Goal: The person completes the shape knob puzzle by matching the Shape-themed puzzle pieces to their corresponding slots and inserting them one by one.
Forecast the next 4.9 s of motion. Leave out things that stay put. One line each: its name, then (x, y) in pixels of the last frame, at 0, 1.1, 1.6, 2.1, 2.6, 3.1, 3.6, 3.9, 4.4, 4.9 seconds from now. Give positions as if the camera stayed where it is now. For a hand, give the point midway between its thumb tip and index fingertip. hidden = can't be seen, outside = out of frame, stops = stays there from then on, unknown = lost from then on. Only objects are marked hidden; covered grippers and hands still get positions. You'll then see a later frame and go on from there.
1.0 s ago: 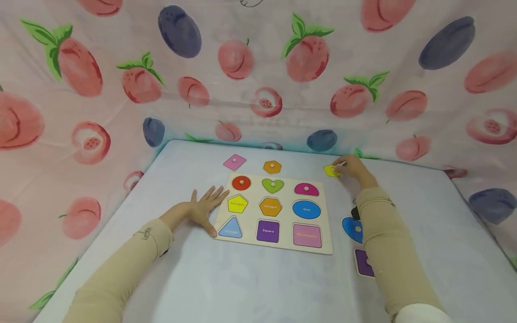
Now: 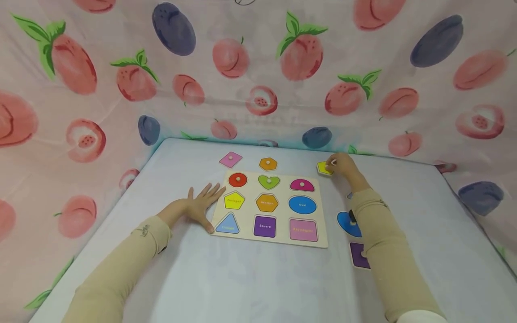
yellow pentagon puzzle piece: (326, 168) (305, 176) (287, 181) (265, 188) (248, 196) (233, 200) stops
right hand: (327, 166) (307, 175) (288, 180) (266, 188) (249, 194) (235, 199) stops

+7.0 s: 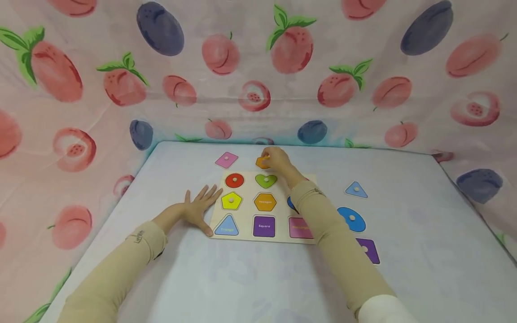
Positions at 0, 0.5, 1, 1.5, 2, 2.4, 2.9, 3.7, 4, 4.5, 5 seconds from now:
orange hexagon puzzle piece: (264, 162) (264, 162) (264, 162) (263, 160) (263, 163) (265, 169) (266, 181) (265, 200) stops
right hand: (264, 161) (265, 162) (263, 161) (264, 158) (265, 162) (266, 168) (269, 180) (267, 199) stops

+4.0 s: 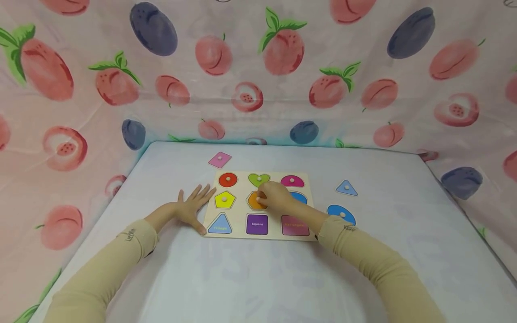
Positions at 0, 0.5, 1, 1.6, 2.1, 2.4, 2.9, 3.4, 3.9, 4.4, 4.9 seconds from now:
right hand: (259, 200) (257, 200) (259, 199) (258, 198) (258, 197) (261, 193) (271, 194) (297, 199) (325, 200) (338, 208) (342, 216)

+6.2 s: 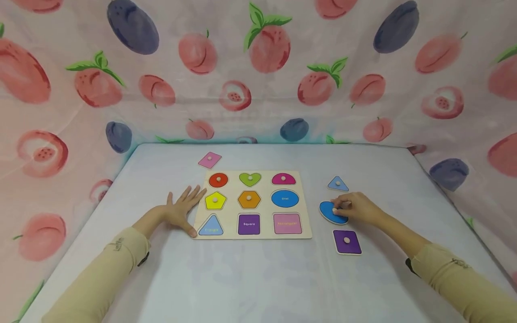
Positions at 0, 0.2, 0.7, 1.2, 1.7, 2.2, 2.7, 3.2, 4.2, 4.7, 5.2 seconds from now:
blue oval puzzle piece: (334, 213) (334, 212) (328, 203) (321, 197) (305, 195) (292, 197) (288, 196) stops
right hand: (334, 212) (335, 211) (330, 202) (322, 198) (308, 193) (295, 195) (290, 194) (287, 196) (286, 197) (287, 198) (291, 194)

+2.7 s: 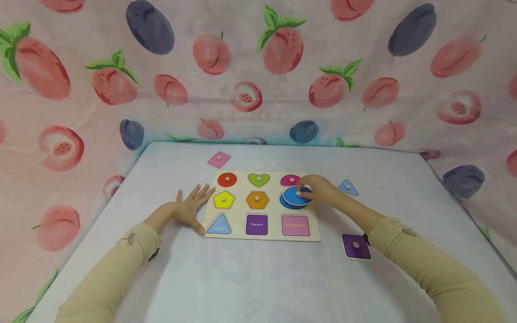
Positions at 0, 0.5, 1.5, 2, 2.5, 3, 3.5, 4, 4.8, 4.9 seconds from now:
right hand: (299, 194) (296, 197) (295, 197) (296, 198) (300, 195) (319, 190) (337, 186) (346, 185) stops

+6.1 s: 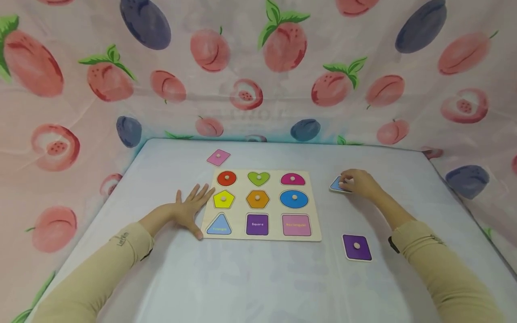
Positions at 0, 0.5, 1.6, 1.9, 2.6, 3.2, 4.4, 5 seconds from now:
light blue triangle puzzle piece: (340, 185) (331, 186) (295, 193) (284, 195) (253, 206) (232, 216) (218, 227) (217, 226)
right hand: (342, 185) (332, 187) (297, 193) (284, 195) (254, 206) (233, 216) (219, 225) (218, 225)

